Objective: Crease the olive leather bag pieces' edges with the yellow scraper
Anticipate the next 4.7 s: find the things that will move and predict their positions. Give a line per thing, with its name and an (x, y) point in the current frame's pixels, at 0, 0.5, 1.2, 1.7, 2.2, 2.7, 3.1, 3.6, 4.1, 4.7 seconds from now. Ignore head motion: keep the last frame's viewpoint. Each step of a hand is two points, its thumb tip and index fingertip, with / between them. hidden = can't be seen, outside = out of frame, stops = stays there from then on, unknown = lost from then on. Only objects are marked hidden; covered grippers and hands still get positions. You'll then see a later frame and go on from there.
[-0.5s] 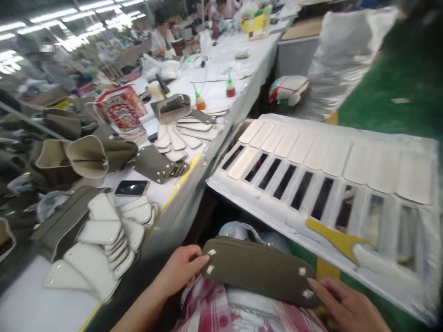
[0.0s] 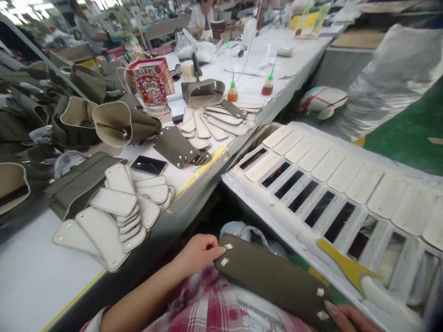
olive leather bag piece: (273, 280) (268, 278) (267, 279) (279, 286) (278, 282) (268, 279) (272, 281) (264, 278) (263, 274) (262, 274)
left hand: (224, 249)/(214, 257) (224, 249)/(210, 255) outside/(337, 295) (329, 328)/(334, 300) (331, 328)/(334, 296) outside/(338, 323) (220, 256)/(209, 261) (222, 249)/(212, 256) (221, 253)/(208, 254) (218, 256)/(208, 253)

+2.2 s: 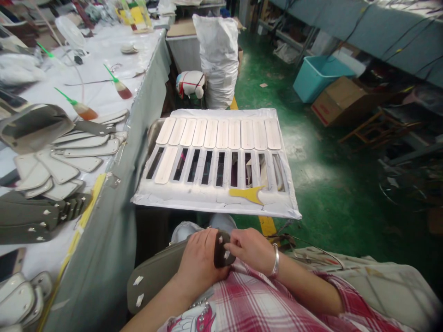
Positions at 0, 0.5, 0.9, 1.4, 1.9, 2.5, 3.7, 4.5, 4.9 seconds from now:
olive leather bag piece: (179, 266) (175, 269) (169, 273) (161, 278) (159, 275) (155, 278) (180, 268) (169, 268) (166, 273)
left hand: (226, 258)/(221, 234) (215, 284)/(217, 256) (119, 299)/(113, 314) (117, 291)/(112, 307) (121, 294)/(108, 309) (115, 301)/(108, 308) (176, 302)/(167, 249) (149, 311)/(141, 257) (142, 295)/(133, 266)
right hand: (228, 245)/(237, 252) (228, 245)/(234, 237) (151, 307)/(142, 263) (141, 305)/(134, 265) (140, 307)/(132, 266) (127, 315)/(119, 274) (182, 245)/(190, 239) (173, 294)/(168, 249) (158, 294)/(165, 253)

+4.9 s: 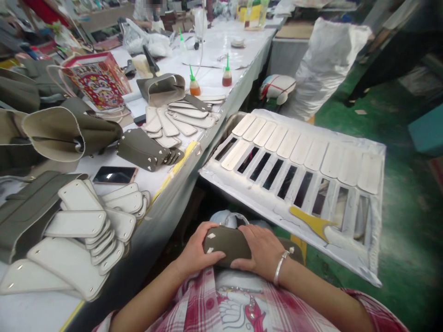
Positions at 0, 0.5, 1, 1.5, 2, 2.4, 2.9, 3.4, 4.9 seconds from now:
olive leather bag piece: (244, 249) (247, 249) (245, 259) (248, 255) (253, 258) (252, 257) (250, 254) (245, 249) (248, 252)
left hand: (222, 254)/(219, 227) (214, 237)/(216, 227) (193, 216)/(203, 203) (238, 224)/(235, 218) (205, 203)/(215, 199) (204, 246)/(208, 230) (203, 249)/(205, 227) (202, 241)/(200, 231) (204, 244)/(195, 247)
right hand: (232, 262)/(239, 232) (227, 244)/(232, 228) (250, 230)/(245, 218) (263, 229)/(264, 235) (283, 230)/(277, 216) (206, 270)/(210, 228) (206, 262)/(208, 228) stops

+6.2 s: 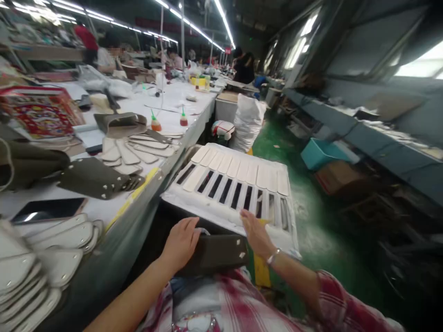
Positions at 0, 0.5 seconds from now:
left hand: (197, 230)/(198, 221) (207, 241)/(206, 232)
right hand: (243, 219)/(239, 211) (227, 230)/(227, 220)

